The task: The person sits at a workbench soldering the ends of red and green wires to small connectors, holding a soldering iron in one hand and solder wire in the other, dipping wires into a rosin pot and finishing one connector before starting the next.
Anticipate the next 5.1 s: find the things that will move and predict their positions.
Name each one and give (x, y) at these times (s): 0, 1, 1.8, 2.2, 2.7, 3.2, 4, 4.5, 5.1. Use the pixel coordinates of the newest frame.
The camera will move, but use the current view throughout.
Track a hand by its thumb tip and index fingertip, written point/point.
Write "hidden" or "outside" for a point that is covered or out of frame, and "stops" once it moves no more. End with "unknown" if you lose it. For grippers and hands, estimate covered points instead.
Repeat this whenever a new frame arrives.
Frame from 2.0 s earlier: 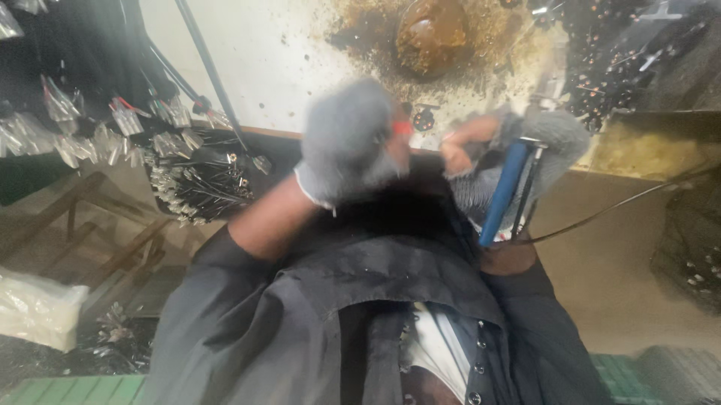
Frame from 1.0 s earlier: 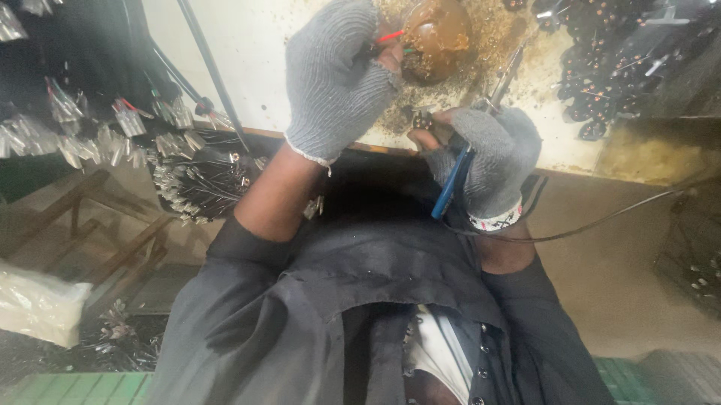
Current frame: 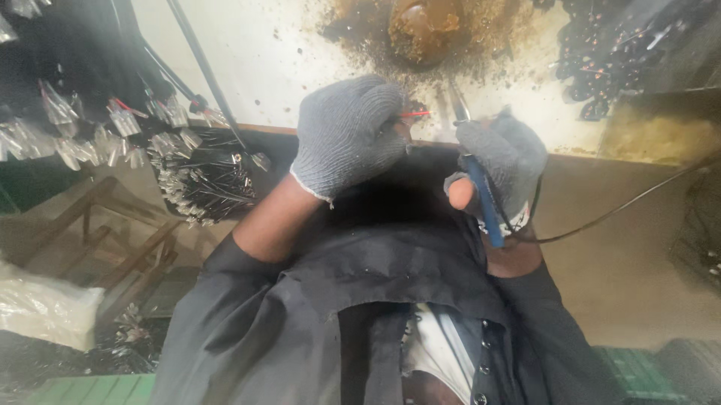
blue-handled soldering iron: (471, 161) (457, 188) (455, 191) (457, 189) (463, 172) (477, 175) (480, 122) (474, 144) (485, 151)
black cable with red and green wires: (410, 114) (414, 112) (415, 112) (414, 112) (416, 113) (417, 111) (416, 112) (402, 134) (412, 125)
left hand: (397, 121)/(390, 114) (400, 119)/(397, 110) (395, 119)/(395, 112) (400, 116)/(395, 114) (401, 117)/(394, 113) (398, 114)/(398, 110) (407, 130)/(397, 111) (400, 148)/(396, 113) (402, 140)/(399, 129)
right hand: (450, 191)/(465, 135) (432, 172)/(437, 155) (434, 152)/(440, 164) (435, 166)/(434, 160) (437, 160)/(446, 145) (441, 153)/(454, 143) (403, 134)/(422, 120) (406, 132)/(407, 136) (419, 135)/(425, 136)

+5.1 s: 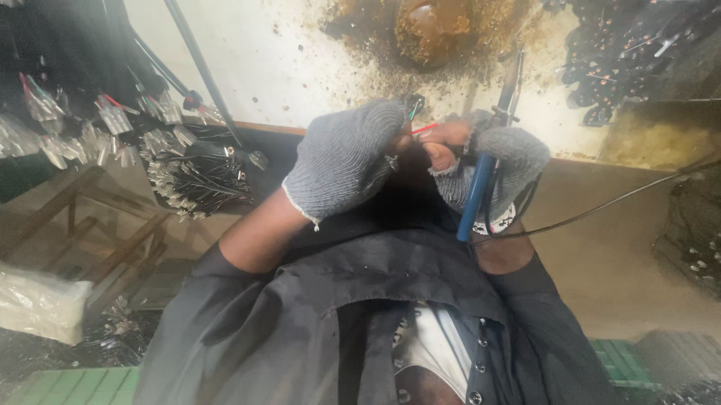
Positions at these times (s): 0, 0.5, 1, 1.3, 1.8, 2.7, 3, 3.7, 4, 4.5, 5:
blue-handled soldering iron: (488, 158) (506, 145) (504, 148) (506, 156) (487, 146) (484, 148) (498, 137) (495, 144) (533, 125) (529, 133) (535, 131)
black cable with red and green wires: (415, 128) (413, 139) (414, 150) (415, 149) (411, 128) (410, 143) (415, 138) (403, 141) (352, 46) (364, 22) (356, 21)
small round black connector: (416, 102) (419, 111) (417, 126) (416, 128) (417, 95) (405, 103) (408, 102) (404, 96) outside outside outside
left hand: (403, 143)/(400, 131) (396, 153)/(398, 142) (397, 162)/(397, 152) (398, 156)/(392, 152) (402, 140)/(397, 128) (393, 169)/(400, 140) (399, 164)/(392, 146) (402, 158)/(397, 148) (389, 56)/(361, 62) (393, 26)/(365, 23) (391, 22)/(367, 25)
right hand: (422, 140)/(427, 139) (426, 151)/(434, 139) (436, 149)/(441, 147) (428, 155)/(439, 149) (415, 144)/(426, 137) (431, 144)/(427, 143) (426, 144)/(434, 146) (420, 151)/(436, 157) (464, 113)/(483, 131) (465, 102)/(470, 107) (463, 106)/(468, 115)

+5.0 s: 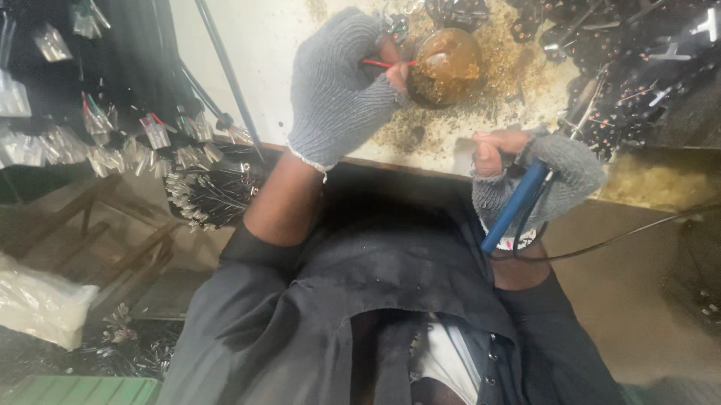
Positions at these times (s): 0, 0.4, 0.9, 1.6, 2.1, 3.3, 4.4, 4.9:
blue-handled soldering iron: (541, 168) (513, 204) (472, 187) (471, 189) (470, 221) (472, 223) (521, 192) (482, 165)
black cable with red and green wires: (380, 64) (399, 191) (419, 165) (419, 154) (417, 150) (420, 149) (422, 150) (427, 148)
small round black connector: (395, 26) (430, 162) (429, 158) (423, 147) (428, 152) (427, 147) (429, 148) (424, 143)
left hand: (411, 66)/(390, 67) (418, 210)/(404, 194) (418, 184)/(405, 178) (418, 156)/(415, 144) (420, 150)/(410, 145) (417, 169)/(415, 143) (422, 148)/(413, 141) (422, 153)/(411, 146)
right hand: (474, 142)/(478, 150) (441, 185)/(465, 155) (433, 165)/(438, 151) (450, 157)/(439, 167) (434, 209)/(448, 189) (445, 207)/(452, 193) (460, 193)/(460, 178) (436, 149)/(440, 142)

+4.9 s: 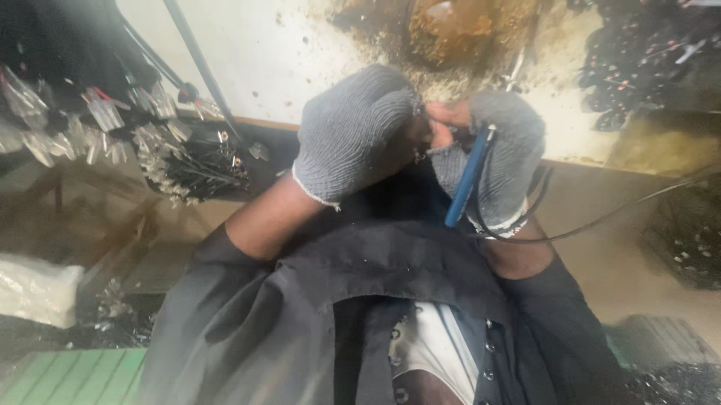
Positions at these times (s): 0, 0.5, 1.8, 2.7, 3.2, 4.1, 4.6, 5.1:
blue-handled soldering iron: (484, 135) (482, 134) (677, 101) (511, 173) (529, 134) (519, 127) (543, 181) (525, 165)
black cable with red and green wires: (211, 82) (211, 82) (211, 82) (211, 82) (211, 82) (185, 49) (439, 178) (425, 174)
right hand: (433, 118)/(439, 110) (429, 118)/(432, 112) (645, 14)/(716, 7) (436, 146)/(453, 125) (460, 123)/(465, 125) (447, 104)/(486, 87) (445, 173)/(455, 156) (433, 173)/(443, 164)

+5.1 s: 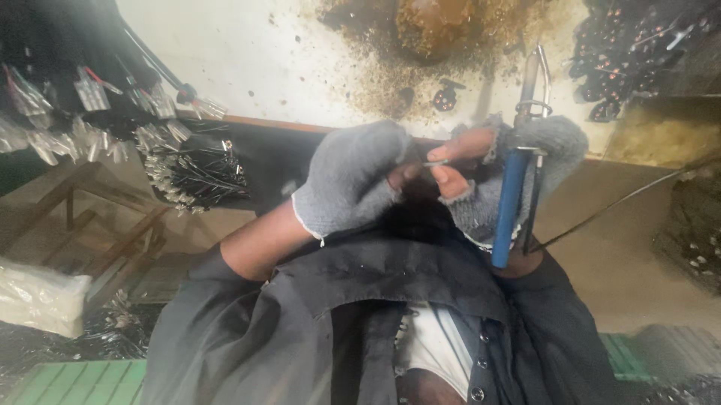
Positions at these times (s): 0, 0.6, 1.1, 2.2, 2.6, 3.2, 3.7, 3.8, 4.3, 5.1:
blue-handled soldering iron: (519, 154) (523, 153) (529, 161) (522, 137) (507, 126) (486, 127) (492, 152) (514, 132) (537, 78) (482, 132)
black cable with red and green wires: (419, 165) (403, 167) (422, 171) (404, 138) (361, 35) (363, 27) (413, 102) (394, 91) (352, 42) (358, 42)
small round black connector: (444, 99) (444, 99) (444, 99) (444, 99) (444, 99) (430, 96) stops
round brown rosin pot: (434, 23) (434, 23) (434, 23) (434, 23) (434, 23) (434, 23) (434, 23) (434, 23) (444, 9) (446, 20)
left hand: (409, 174)/(399, 165) (393, 181)/(397, 172) (410, 184)/(406, 171) (424, 152)/(404, 138) (396, 51)/(376, 49) (392, 37)/(373, 40) (407, 120)/(400, 99) (405, 92)/(387, 89) (373, 47)/(356, 49) (388, 53)/(369, 48)
right hand: (428, 166)/(437, 157) (438, 168)/(453, 163) (438, 178)/(452, 166) (417, 147)/(440, 139) (439, 112)/(468, 114) (420, 108)/(447, 97) (452, 158)/(459, 131) (463, 143)/(473, 117) (470, 65)/(489, 51) (421, 109)/(446, 100)

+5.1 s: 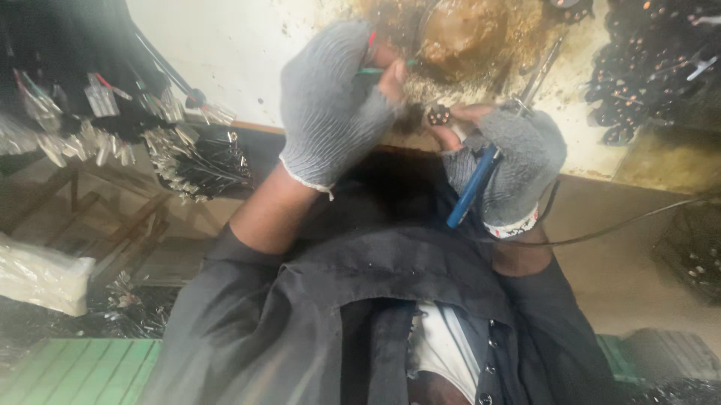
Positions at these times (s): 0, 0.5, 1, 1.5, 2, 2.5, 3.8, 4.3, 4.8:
blue-handled soldering iron: (493, 152) (494, 207) (486, 209) (469, 208) (468, 207) (470, 209) (502, 146) (516, 148) (514, 169)
black cable with red and green wires: (373, 61) (423, 125) (427, 124) (430, 123) (431, 123) (432, 123) (431, 123) (431, 134) (418, 144)
left hand: (402, 70)/(384, 64) (418, 136)/(409, 121) (424, 131)/(413, 121) (418, 138)/(418, 118) (420, 139)/(417, 119) (423, 139)/(416, 120) (431, 134)/(424, 115) (425, 148)/(412, 136) (412, 176)/(408, 139)
right hand: (433, 125)/(459, 117) (454, 191)/(468, 174) (456, 188)/(466, 171) (451, 184)/(456, 193) (447, 191)/(454, 198) (443, 191)/(459, 185) (447, 123)/(455, 111) (429, 152)/(444, 140) (436, 158)/(448, 153)

